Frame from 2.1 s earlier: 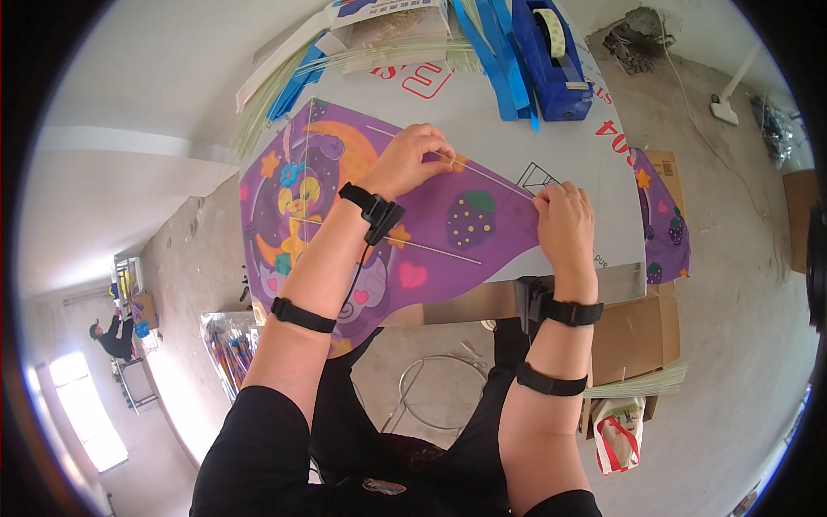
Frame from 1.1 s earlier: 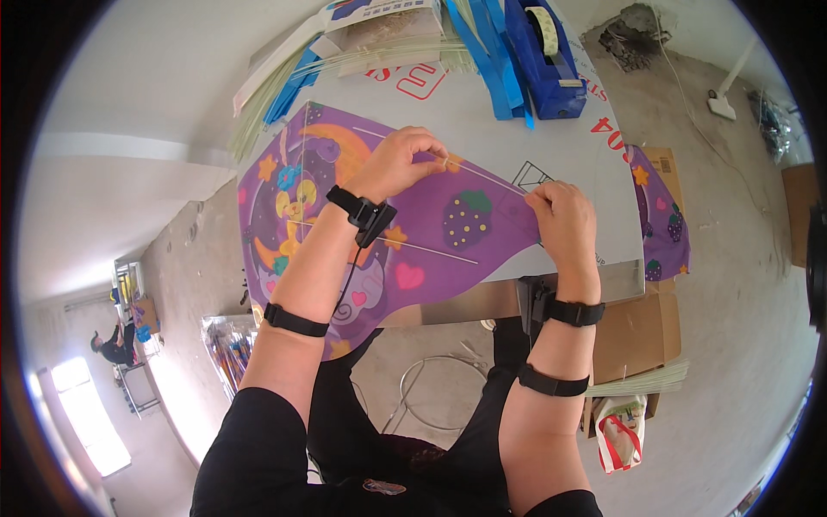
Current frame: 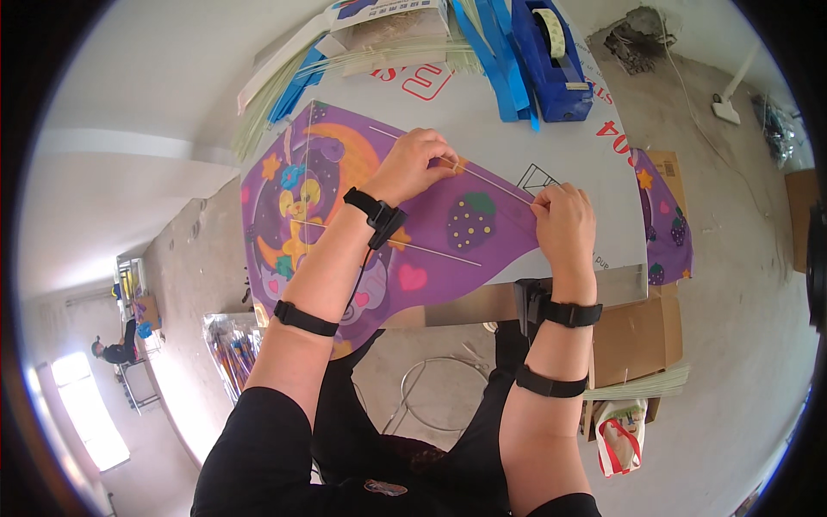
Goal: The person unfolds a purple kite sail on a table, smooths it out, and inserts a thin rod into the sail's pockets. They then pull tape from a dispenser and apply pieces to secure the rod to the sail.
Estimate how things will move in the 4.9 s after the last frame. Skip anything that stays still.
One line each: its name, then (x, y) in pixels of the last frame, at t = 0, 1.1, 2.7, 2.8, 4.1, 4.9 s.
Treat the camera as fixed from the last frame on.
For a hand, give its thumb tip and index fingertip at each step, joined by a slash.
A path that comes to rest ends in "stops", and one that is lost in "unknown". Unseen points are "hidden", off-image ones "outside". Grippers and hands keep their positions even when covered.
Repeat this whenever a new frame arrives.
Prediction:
thin white rod with connector: (392, 242) (392, 242) (392, 242) (392, 242) (555, 254) (583, 240)
long strip of clear tape: hidden hidden hidden hidden (577, 71) (591, 147)
left hand: (449, 174)/(452, 163) (447, 174)/(449, 161) (440, 169)/(440, 149) (434, 167)/(434, 147) (554, 272)/(560, 258) (588, 248)/(589, 235)
right hand: (539, 206)/(541, 206) (617, 186)/(622, 182) (588, 178)/(589, 173) (586, 177)/(587, 172) (581, 75)/(585, 86) (605, 199)/(605, 203)

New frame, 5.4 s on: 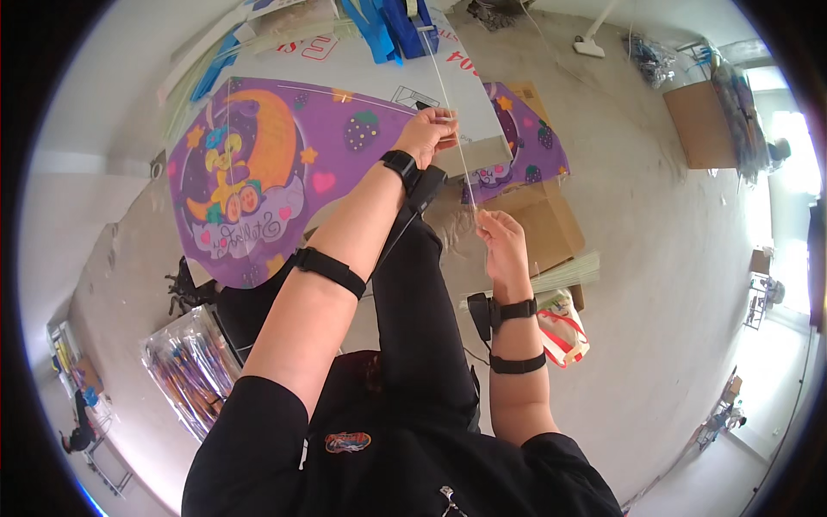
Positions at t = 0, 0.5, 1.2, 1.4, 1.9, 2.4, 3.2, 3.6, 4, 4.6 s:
thin white rod with connector: (452, 121) (433, 133) (236, 145) (244, 156) (244, 156) (244, 156) hidden hidden hidden hidden
long strip of clear tape: (451, 116) (443, 117) (447, 109) (455, 105) (462, 116) (451, 139) (345, 103) (348, 99) (351, 102) (354, 104)
left hand: (457, 125)/(453, 118) (438, 141)/(437, 135) (279, 132)/(273, 135) (387, 73)/(385, 84) (422, 37)/(421, 41) (423, 57)/(421, 57) (245, 93)/(244, 93) (252, 84)/(251, 81) (261, 88)/(261, 85) (262, 87)/(261, 87)
right hand: (483, 213)/(481, 218) (490, 217)/(487, 219) (502, 213)/(501, 212) (516, 208)/(511, 209) (515, 219)/(512, 218) (495, 234)/(498, 236) (444, 127)/(447, 124) (446, 123)/(445, 124) (447, 129)/(449, 129) (445, 130)/(446, 132)

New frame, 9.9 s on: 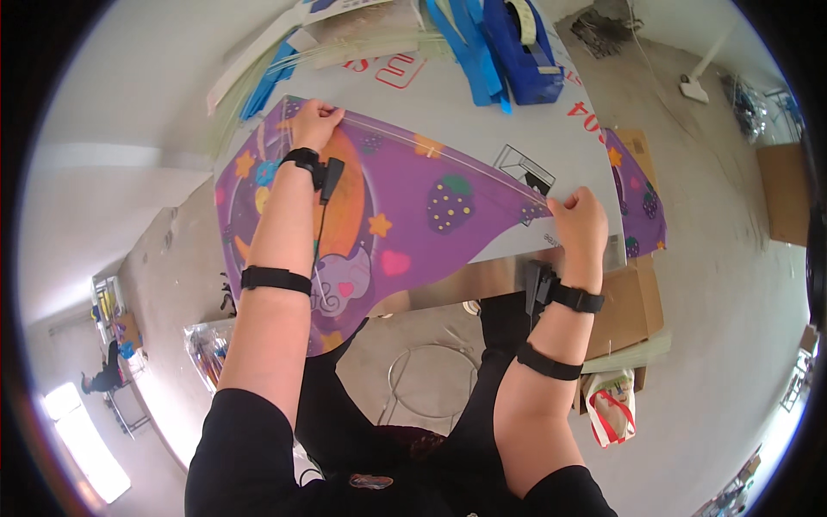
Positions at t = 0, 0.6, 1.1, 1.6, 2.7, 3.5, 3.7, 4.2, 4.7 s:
short piece of clear tape: hidden hidden hidden hidden (565, 94) (472, 143) (465, 149) (467, 156) (467, 157)
left hand: (342, 111)/(330, 112) (354, 172)/(336, 148) unknown
right hand: (550, 204)/(570, 212) (548, 202)/(566, 208) (555, 182)/(568, 184) (554, 69)/(560, 71) (567, 97)/(567, 96) (472, 151)/(473, 150) (460, 156)/(468, 147) (460, 158)/(473, 148) (458, 159)/(471, 154)

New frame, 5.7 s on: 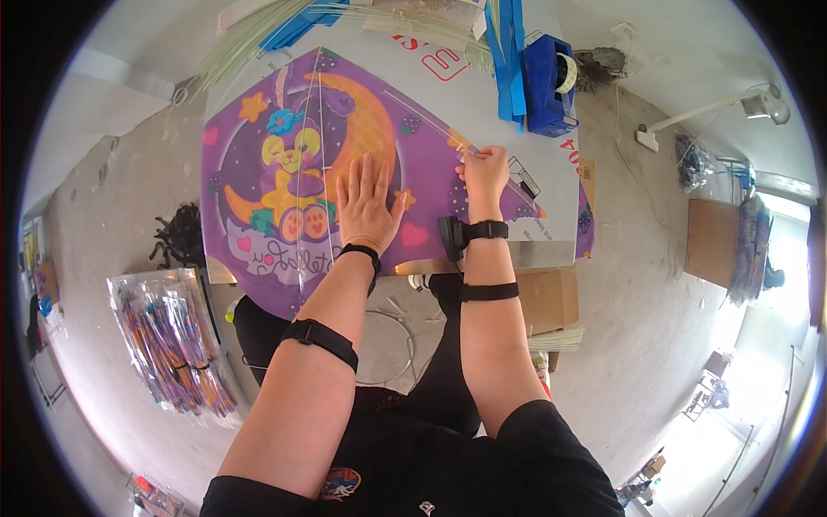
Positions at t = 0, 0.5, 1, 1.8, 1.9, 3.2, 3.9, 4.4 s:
short piece of clear tape: hidden hidden hidden hidden hidden (570, 128) (457, 138) (457, 139)
right hand: (471, 154)/(479, 152) (469, 148)/(480, 150) (462, 147)/(472, 163) (461, 157)/(498, 153) (462, 157)/(498, 153) (566, 131)/(564, 135) (465, 137)/(464, 136) (456, 142)/(467, 141)

